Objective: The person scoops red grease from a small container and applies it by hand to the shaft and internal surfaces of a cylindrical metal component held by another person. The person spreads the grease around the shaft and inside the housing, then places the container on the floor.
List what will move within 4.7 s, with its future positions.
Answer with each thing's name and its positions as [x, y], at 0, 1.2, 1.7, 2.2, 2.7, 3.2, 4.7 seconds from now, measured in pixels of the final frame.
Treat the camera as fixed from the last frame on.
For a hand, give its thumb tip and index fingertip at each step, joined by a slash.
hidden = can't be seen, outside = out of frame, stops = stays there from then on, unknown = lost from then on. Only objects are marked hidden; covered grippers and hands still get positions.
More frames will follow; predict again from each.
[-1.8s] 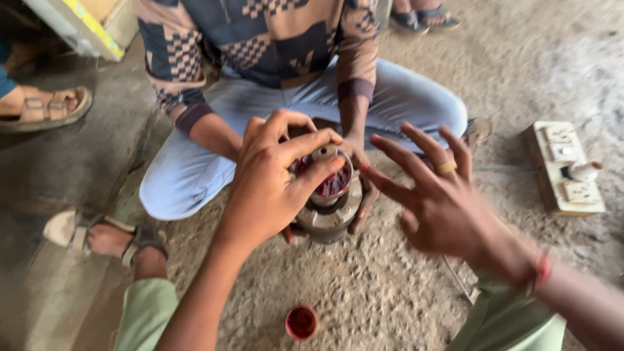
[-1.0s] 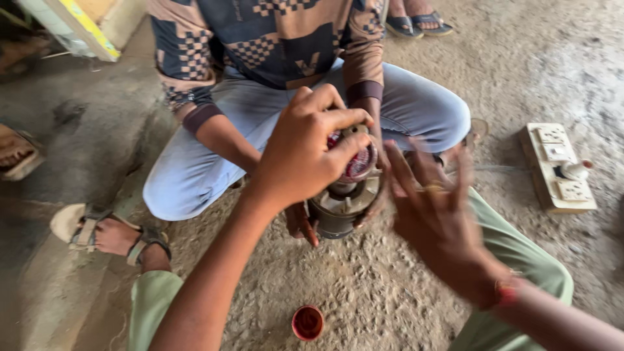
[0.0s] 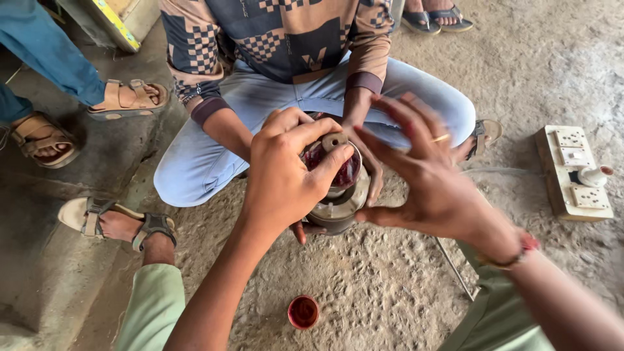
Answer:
cylindrical metal motor housing with shaft: [333, 185] [324, 174] [332, 172] [333, 174] [336, 167] [334, 173] [334, 174]
left hand: [350, 148]/[336, 126] [337, 123]/[321, 107] [342, 123]/[326, 107] [347, 125]/[329, 110] [349, 120]/[334, 108] [342, 123]/[323, 106] [347, 125]/[326, 108]
right hand: [353, 222]/[352, 133] [319, 223]/[340, 137] [365, 151]/[345, 118] [336, 186]/[347, 136] [312, 195]/[341, 114] [370, 196]/[358, 115] [355, 203]/[357, 141]

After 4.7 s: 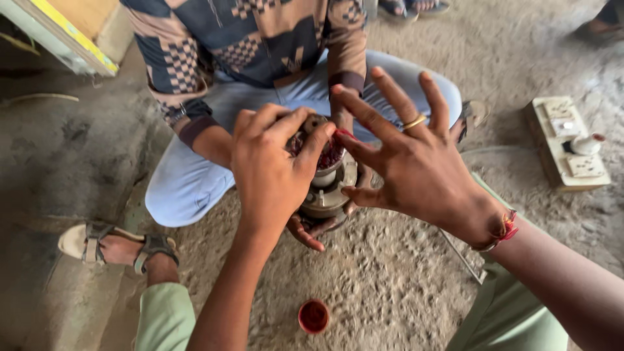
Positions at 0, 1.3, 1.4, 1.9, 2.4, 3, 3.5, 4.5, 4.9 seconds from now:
left hand: [330, 125]/[308, 110] [308, 122]/[283, 109] [309, 124]/[284, 111] [315, 126]/[290, 112] [317, 125]/[286, 115] [311, 136]/[284, 123] [311, 133]/[283, 122] [327, 121]/[298, 115] [333, 118]/[304, 111]
right hand: [350, 202]/[344, 139] [340, 196]/[312, 135] [358, 183]/[321, 137] [332, 214]/[320, 136] [376, 162]/[333, 128] [361, 190]/[315, 148] [328, 215]/[307, 135] [366, 191]/[334, 145] [371, 182]/[341, 127]

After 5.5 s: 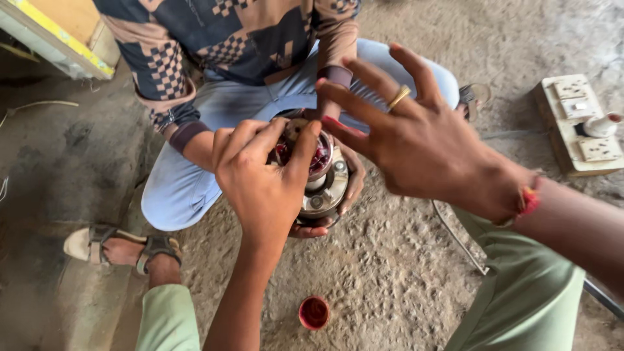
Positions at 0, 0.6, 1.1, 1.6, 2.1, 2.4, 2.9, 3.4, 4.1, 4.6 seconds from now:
cylindrical metal motor housing with shaft: [316, 176] [306, 184] [297, 185] [299, 176] [307, 167] [314, 168] [323, 174] [314, 181] [299, 172] [308, 181]
left hand: [315, 127]/[285, 118] [291, 140]/[264, 132] [280, 133]/[255, 128] [291, 121]/[261, 119] [304, 110]/[279, 110] [317, 104]/[293, 108] [329, 107]/[304, 116] [331, 121]/[301, 122] [305, 123]/[291, 112] [326, 134]/[302, 118]
right hand: [384, 153]/[329, 124] [351, 141]/[297, 141] [293, 230]/[285, 140] [345, 178]/[305, 124] [357, 156]/[317, 125] [297, 206]/[313, 119] [363, 177]/[351, 115] [301, 221]/[321, 144] [280, 211]/[311, 130] [352, 205]/[335, 152]

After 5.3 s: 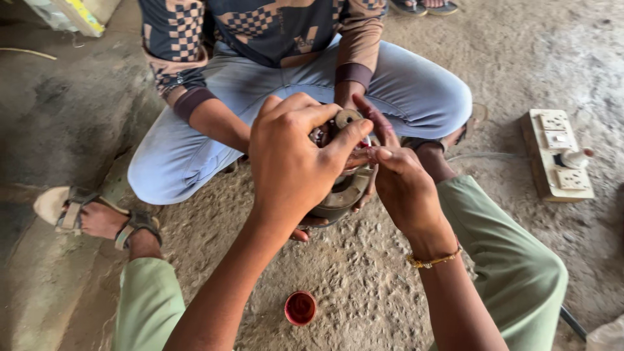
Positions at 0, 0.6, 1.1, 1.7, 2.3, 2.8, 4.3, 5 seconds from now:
cylindrical metal motor housing with shaft: [340, 172] [339, 172] [335, 175] [327, 172] [327, 173] [327, 172] [333, 176] [327, 169]
left hand: [367, 125]/[338, 107] [358, 127]/[328, 113] [353, 124]/[323, 112] [351, 119]/[319, 109] [349, 119]/[321, 112] [346, 119]/[311, 115] [344, 120]/[304, 135] [333, 114]/[293, 137]
right hand: [386, 153]/[358, 127] [387, 173]/[375, 140] [381, 177]/[351, 128] [352, 207]/[343, 139] [335, 215]/[342, 139] [377, 211]/[377, 143] [384, 201]/[351, 148] [349, 211]/[347, 146]

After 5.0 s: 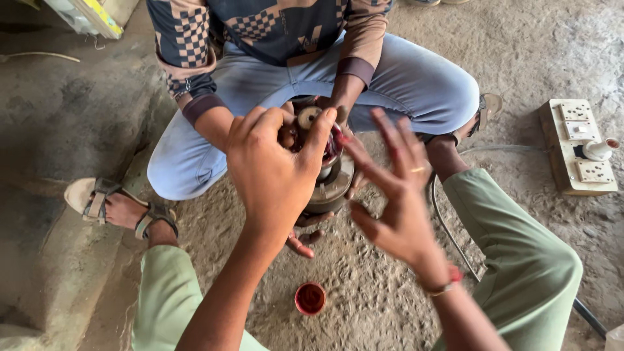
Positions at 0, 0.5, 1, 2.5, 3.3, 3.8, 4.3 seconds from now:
left hand: [331, 112]/[293, 135] [326, 104]/[287, 127] [330, 103]/[289, 123] [348, 93]/[314, 121] [350, 96]/[323, 119] [351, 102]/[325, 121] [350, 103]/[324, 123]
right hand: [350, 205]/[347, 143] [342, 180]/[320, 118] [351, 195]/[350, 106] [380, 206]/[366, 164] [402, 185]/[366, 157] [380, 181]/[345, 160] [384, 199]/[346, 156]

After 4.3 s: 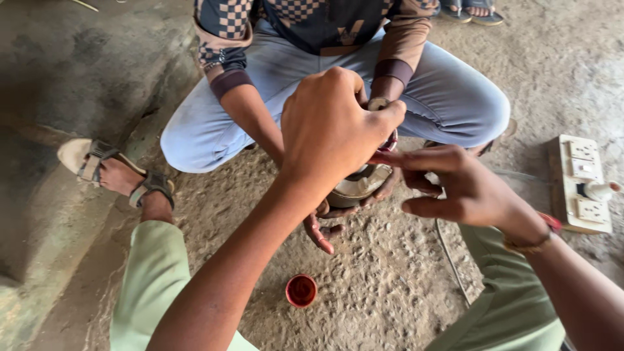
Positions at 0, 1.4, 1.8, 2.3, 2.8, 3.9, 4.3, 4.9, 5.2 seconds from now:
left hand: [397, 104]/[365, 121] [387, 111]/[355, 131] [386, 110]/[352, 132] [388, 113]/[351, 137] [385, 117]/[355, 137] [390, 111]/[351, 124] [393, 108]/[358, 119] [406, 102]/[368, 106] [408, 105]/[370, 114]
right hand: [408, 207]/[377, 158] [390, 247]/[349, 195] [391, 180]/[362, 154] [372, 270]/[353, 216] [413, 159]/[369, 167] [430, 202]/[391, 145] [380, 208]/[400, 131] [428, 217]/[403, 165] [368, 202]/[409, 124]

